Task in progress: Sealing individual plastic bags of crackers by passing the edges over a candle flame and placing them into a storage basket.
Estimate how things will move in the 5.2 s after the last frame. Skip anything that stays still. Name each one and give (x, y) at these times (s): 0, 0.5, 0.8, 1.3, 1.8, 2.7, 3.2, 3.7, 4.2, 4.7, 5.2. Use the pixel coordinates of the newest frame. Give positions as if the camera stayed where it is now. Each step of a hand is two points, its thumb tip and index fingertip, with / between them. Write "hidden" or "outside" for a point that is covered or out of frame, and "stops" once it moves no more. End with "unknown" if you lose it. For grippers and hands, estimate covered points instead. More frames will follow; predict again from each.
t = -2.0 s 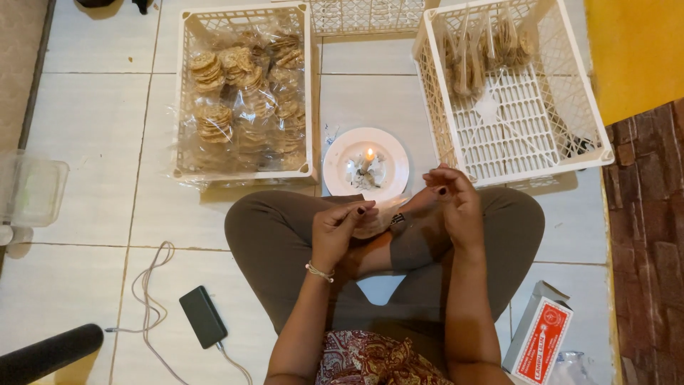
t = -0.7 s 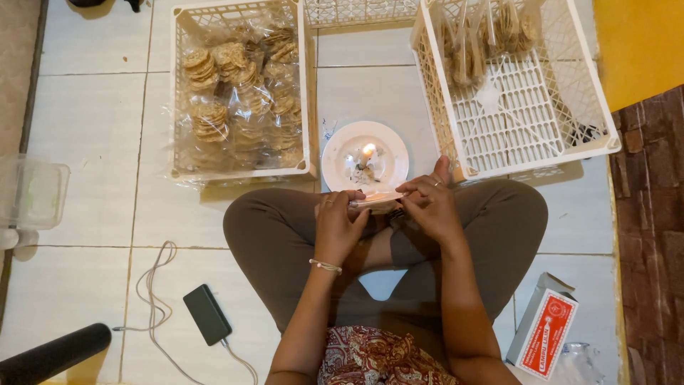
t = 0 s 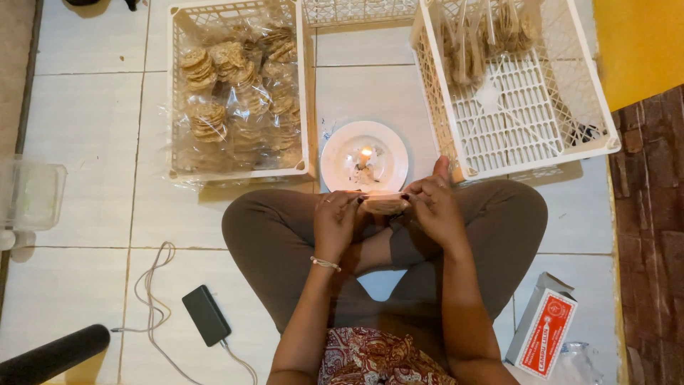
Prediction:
clear plastic bag of crackers: (385, 203) (388, 205) (385, 205) (378, 212) (367, 208) (376, 208) (340, 194) (362, 221) (367, 201) (343, 180) (358, 218)
left hand: (358, 199)/(365, 197) (355, 201)/(364, 191) (361, 199)/(361, 199) (374, 199)/(376, 198) (354, 195)/(354, 192) (368, 197)/(366, 197) (329, 194)/(331, 192) (350, 200)/(354, 200) (351, 195)/(351, 197) (341, 190)/(341, 191) (355, 197)/(354, 199)
right hand: (406, 196)/(404, 194) (408, 192)/(408, 183) (412, 190)/(409, 187) (381, 202)/(375, 200) (425, 189)/(422, 184) (401, 196)/(398, 195) (429, 186)/(434, 170) (367, 200)/(366, 201) (401, 187)/(402, 189) (378, 197)/(386, 170) (368, 206)/(368, 187)

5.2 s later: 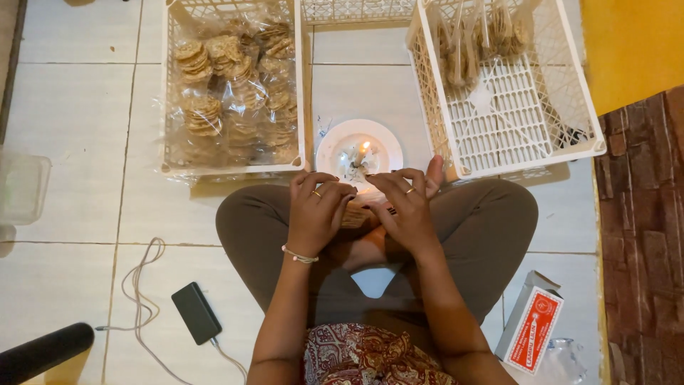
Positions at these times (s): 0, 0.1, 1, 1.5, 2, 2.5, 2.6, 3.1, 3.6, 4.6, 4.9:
clear plastic bag of crackers: (356, 212) (358, 210) (366, 215) (383, 213) (386, 221) (379, 213) (374, 212) (385, 202) (388, 208) (373, 205) (369, 202)
left hand: (353, 191)/(353, 192) (357, 193)/(356, 194) (362, 202)/(360, 203) (318, 190)/(323, 189) (388, 210)/(393, 202) (366, 203)/(368, 202) (359, 200)/(362, 200) (360, 198)/(363, 194) (355, 198)/(358, 200) (333, 188)/(337, 189) (332, 191)/(336, 190)
right hand: (366, 200)/(366, 180) (364, 199)/(362, 193) (373, 209)/(373, 210) (400, 203)/(400, 204) (394, 209)/(394, 212) (389, 202)/(392, 202) (395, 201)/(397, 201) (416, 189)/(414, 193) (418, 186)/(411, 194) (390, 189)/(380, 194) (394, 188)/(380, 191)

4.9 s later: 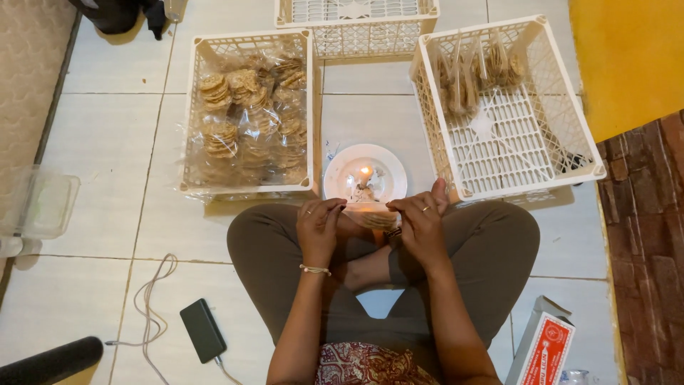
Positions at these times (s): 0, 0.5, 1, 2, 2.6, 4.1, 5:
left hand: (341, 207)/(344, 206) (344, 200)/(351, 200) (349, 199)/(355, 200) (355, 208)/(355, 202) (367, 223)/(365, 211) (363, 213)/(366, 207) (360, 215)/(366, 204)
right hand: (400, 204)/(387, 207) (399, 202)/(390, 199) (397, 200)/(392, 198) (401, 203)/(394, 211) (389, 220)/(392, 211) (393, 210)/(393, 206) (393, 210)/(395, 199)

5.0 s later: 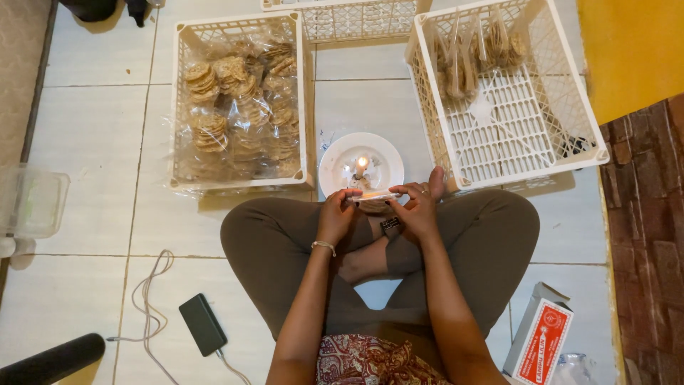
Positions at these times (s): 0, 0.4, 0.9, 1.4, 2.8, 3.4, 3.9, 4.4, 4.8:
clear plastic bag of crackers: (374, 202) (374, 202) (374, 203) (376, 202) (387, 202) stops
left hand: (355, 208)/(361, 196) (355, 209)/(361, 195) (358, 205)/(361, 194) (363, 206)/(362, 194) (381, 198)/(383, 185) (376, 198)/(379, 195) stops

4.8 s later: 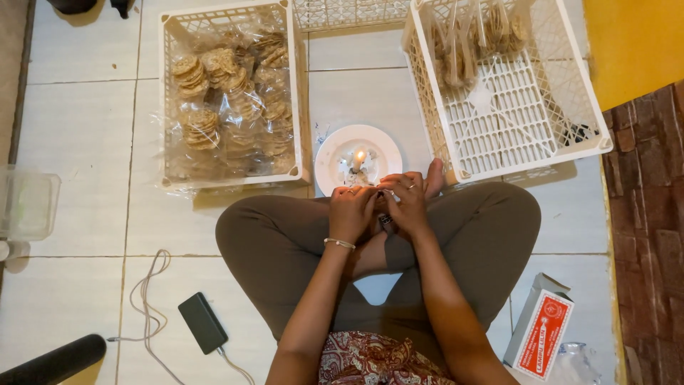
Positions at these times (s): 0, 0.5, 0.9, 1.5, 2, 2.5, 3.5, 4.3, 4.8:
left hand: (376, 196)/(377, 194) (380, 195)/(378, 196) (383, 194)/(381, 196) (369, 197)/(370, 195) (371, 201)/(375, 195) (371, 198)/(375, 197) (348, 196)/(353, 194) (391, 192)/(388, 185) (382, 195)/(383, 192)
right hand: (380, 190)/(377, 190) (390, 186)/(386, 188) (397, 180)/(393, 184) (411, 174)/(411, 170) (381, 193)/(377, 197) (394, 189)/(386, 195) (399, 186)/(393, 192) (397, 184)/(394, 188) (389, 186)/(387, 190)

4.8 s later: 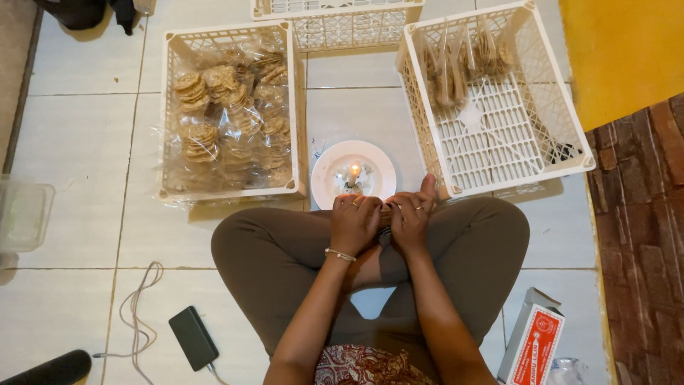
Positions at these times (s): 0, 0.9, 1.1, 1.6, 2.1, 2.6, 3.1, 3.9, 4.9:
left hand: (380, 206)/(381, 203) (372, 204)/(372, 200) (375, 204)/(375, 199) (381, 204)/(379, 198) (384, 200)/(381, 197) (384, 200)/(382, 197) (380, 202)/(380, 201) (374, 203)/(376, 205) (364, 192)/(365, 194)
right hand: (387, 197)/(385, 201) (387, 196)/(387, 194) (390, 193)/(390, 195) (393, 189)/(392, 193) (390, 193)/(386, 196) (388, 193)/(387, 194) (387, 191)/(386, 192) (384, 185)/(380, 189) (371, 176)/(365, 179)

